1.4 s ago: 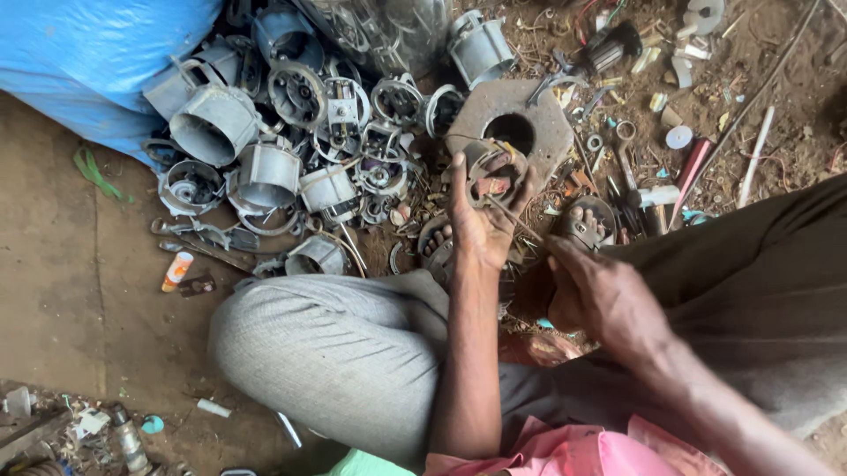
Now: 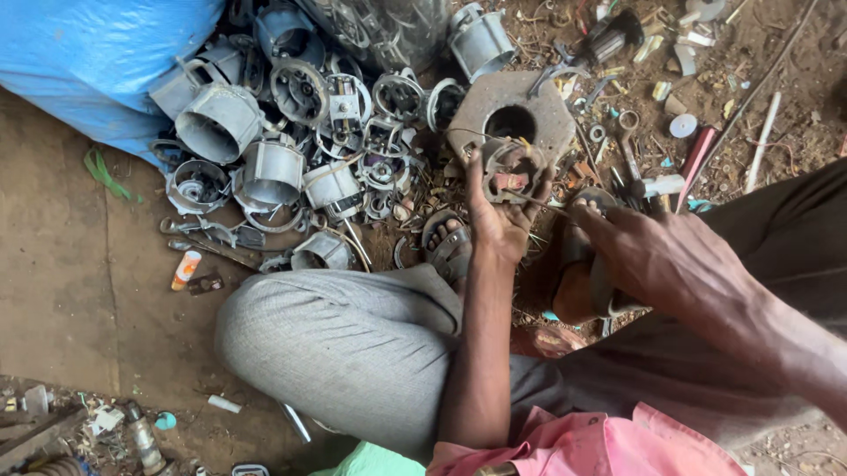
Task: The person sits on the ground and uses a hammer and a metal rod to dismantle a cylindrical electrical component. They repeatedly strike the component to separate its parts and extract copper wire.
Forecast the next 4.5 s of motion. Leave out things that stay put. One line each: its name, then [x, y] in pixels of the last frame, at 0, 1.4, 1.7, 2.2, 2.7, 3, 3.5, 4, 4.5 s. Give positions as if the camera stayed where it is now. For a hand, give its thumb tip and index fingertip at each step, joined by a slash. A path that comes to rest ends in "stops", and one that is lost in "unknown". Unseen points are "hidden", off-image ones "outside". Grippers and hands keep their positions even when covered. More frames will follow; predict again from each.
cylindrical motor stator with copper windings: [513, 172] [474, 168] [479, 167] [487, 167] [473, 174] [464, 175] [460, 169] stops
thin screwdriver with green handle: [569, 213] [536, 240] [531, 238] [532, 234] [533, 241] [526, 251] stops
left hand: [473, 156]/[518, 150] [434, 171]/[464, 149] [434, 164]/[477, 140] [447, 165]/[478, 138] [430, 163]/[470, 142] [416, 165]/[469, 144] [414, 166]/[463, 140] stops
right hand: [609, 246]/[579, 203] [543, 246]/[539, 256] [539, 247]/[535, 266] [539, 262]/[540, 243] [541, 250]/[541, 234] [538, 268]/[534, 260] [531, 268]/[517, 278] [534, 265]/[519, 276] [532, 261]/[523, 260]

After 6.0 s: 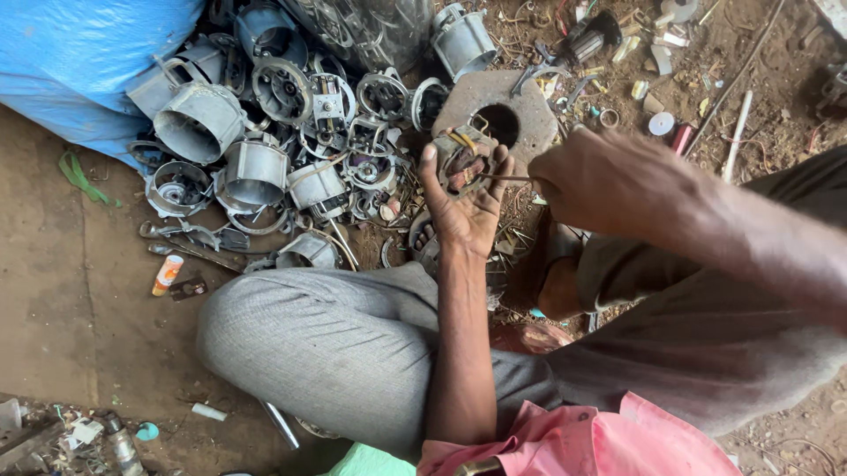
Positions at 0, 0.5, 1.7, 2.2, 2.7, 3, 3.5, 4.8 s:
cylindrical motor stator with copper windings: [463, 161] [462, 157] [481, 155] [479, 157] [459, 158] [489, 158] [469, 159] [495, 165]
thin screwdriver with green handle: [529, 178] [524, 229] [548, 202] [545, 187] [550, 186] [572, 196] [565, 194] [572, 188]
left hand: [428, 150]/[474, 140] [420, 154]/[462, 127] [461, 160]/[484, 135] [449, 162]/[482, 132] [417, 162]/[466, 124] [441, 150]/[496, 131] [421, 148]/[482, 128] [459, 162]/[504, 136]
right hand: [560, 177]/[567, 194] [539, 240]/[529, 250] [562, 221]/[567, 216] [594, 210]/[589, 193] [587, 207]/[564, 183] [615, 215]/[605, 205] [610, 218]/[599, 198] [657, 206]/[610, 174]

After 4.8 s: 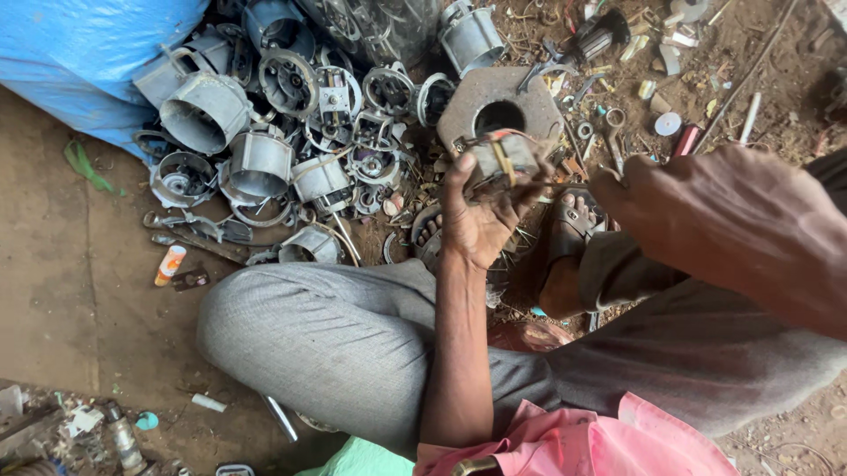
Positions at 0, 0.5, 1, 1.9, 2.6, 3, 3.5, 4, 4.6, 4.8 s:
cylindrical motor stator with copper windings: [502, 163] [498, 155] [521, 166] [484, 163] [524, 160] [495, 155] [536, 171] [536, 146] [480, 163] [474, 166]
thin screwdriver with green handle: [580, 186] [540, 198] [565, 203] [541, 200] [577, 192] [556, 196] [548, 153] [554, 95] [634, 91] [665, 144]
left hand: [465, 159]/[511, 133] [464, 146]/[511, 125] [492, 153]/[532, 146] [441, 152]/[496, 139] [497, 150]/[536, 142] [458, 147]/[496, 135] [507, 147]/[552, 158] [524, 200]/[465, 151] [526, 177]/[461, 142] [515, 180]/[449, 143]
right hand: [666, 206]/[619, 173] [586, 237]/[575, 202] [630, 223]/[605, 194] [590, 221]/[577, 201] [620, 207]/[602, 190] [597, 214]/[581, 195] [552, 192]/[542, 136] [549, 126]/[567, 155] [606, 114]/[604, 126] [651, 151]/[653, 164]

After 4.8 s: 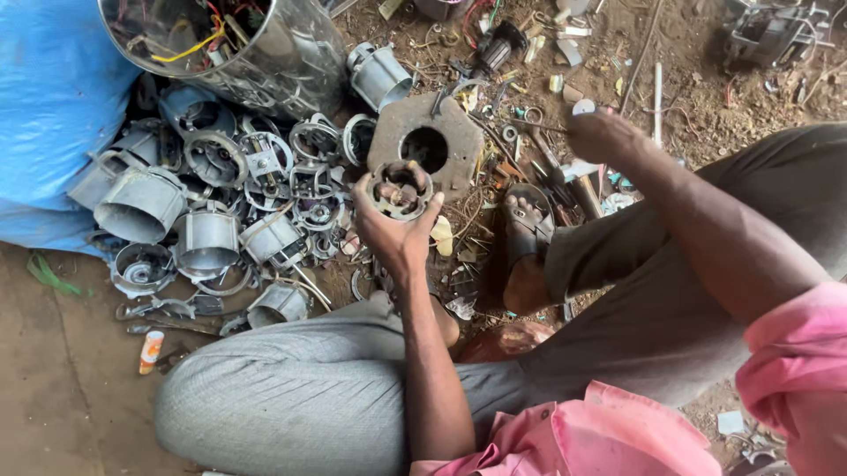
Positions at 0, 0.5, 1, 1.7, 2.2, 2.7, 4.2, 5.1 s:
cylindrical motor stator with copper windings: [400, 190] [398, 175] [380, 177] [397, 176] [409, 183] [411, 193] [406, 176] [411, 169]
thin screwdriver with green handle: [561, 130] [593, 130] stops
hammer with wooden handle: [586, 197] [571, 171] [556, 146] [392, 147] [412, 168] [406, 167] [472, 133] [473, 130]
left hand: [442, 193]/[372, 175] [438, 184]/[362, 162] [419, 172]/[338, 159] [429, 181]/[358, 156] [433, 188]/[376, 154] [433, 194]/[379, 160] [435, 187]/[378, 154] [440, 186]/[381, 148]
right hand: [572, 133]/[578, 143] [582, 185]/[595, 192] [571, 152]/[584, 162] [460, 180]/[462, 190] [474, 204]/[472, 169] [467, 209]/[466, 171] [500, 204]/[501, 172] [505, 192]/[508, 163]

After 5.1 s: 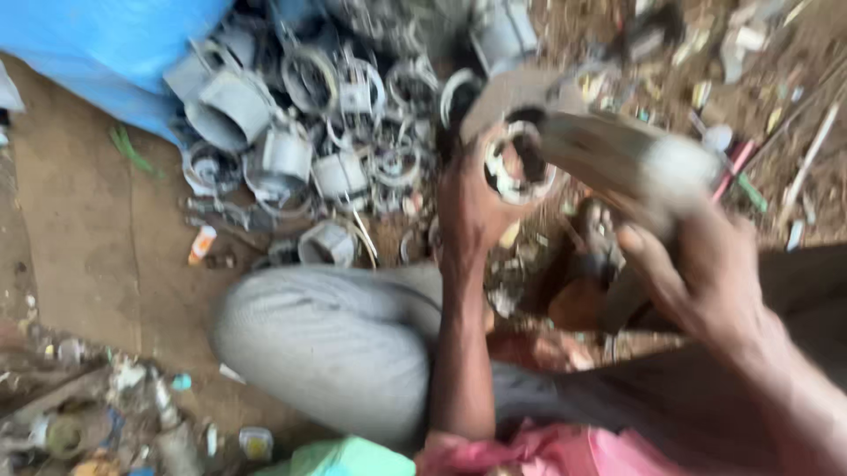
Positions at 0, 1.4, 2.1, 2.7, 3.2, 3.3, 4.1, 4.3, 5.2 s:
cylindrical motor stator with copper windings: [519, 161] [525, 172] [522, 159] [525, 174] [499, 179] [507, 178] stops
hammer with wooden handle: [629, 161] [626, 151] [597, 127] [576, 171] [535, 170] [570, 149] [641, 163] [640, 179] [636, 167]
left hand: [542, 189]/[497, 129] [550, 193]/[485, 105] [551, 190]/[476, 110] [554, 207]/[478, 113] [535, 203]/[475, 112] [539, 210]/[472, 115] [528, 198]/[489, 128] [527, 197]/[492, 134] [522, 191]/[495, 141]
right hand: [623, 230]/[638, 196] [619, 211]/[648, 170] [610, 206]/[641, 192] [596, 230]/[606, 189] [575, 230]/[589, 210] [593, 221]/[611, 178] [677, 197]/[657, 174] [682, 202]/[671, 188] [650, 228]/[653, 232]

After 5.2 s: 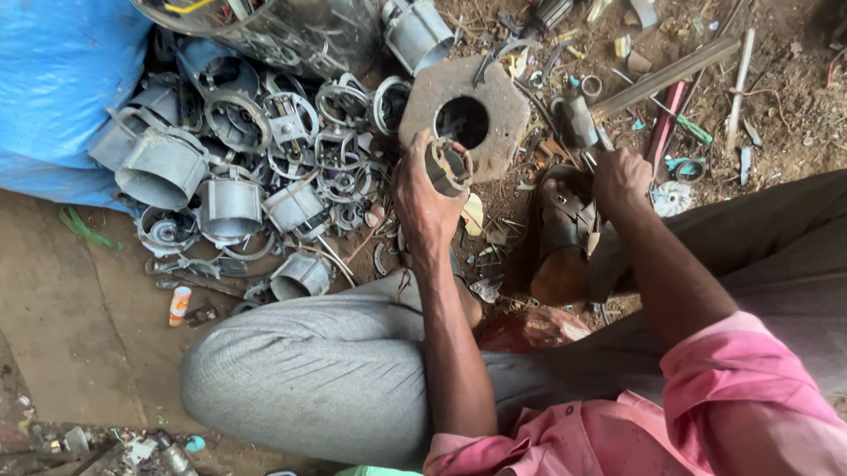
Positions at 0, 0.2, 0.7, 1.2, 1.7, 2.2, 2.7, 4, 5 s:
cylindrical motor stator with copper windings: [449, 167] [446, 169] [450, 168] [447, 175] [451, 174] [453, 170] [467, 167] [463, 170] [462, 174]
short metal rod tool: [606, 143] [604, 147] [600, 140] [482, 176] [471, 189] [469, 189] hidden [473, 146] [491, 171]
left hand: [466, 172]/[425, 131] [467, 169]/[418, 131] [471, 169]/[429, 133] [473, 166]/[426, 142] [471, 187]/[433, 144] [468, 176]/[433, 144] [468, 174]/[468, 151] [477, 190]/[446, 146] [481, 189]/[448, 148]
right hand: [608, 176]/[612, 180] [604, 185]/[607, 185] [599, 182]/[615, 178] [507, 179]/[498, 178] [493, 189]/[485, 189] [478, 189]/[475, 195] [472, 168]/[474, 166] [479, 170]/[457, 145] [507, 185]/[500, 159]

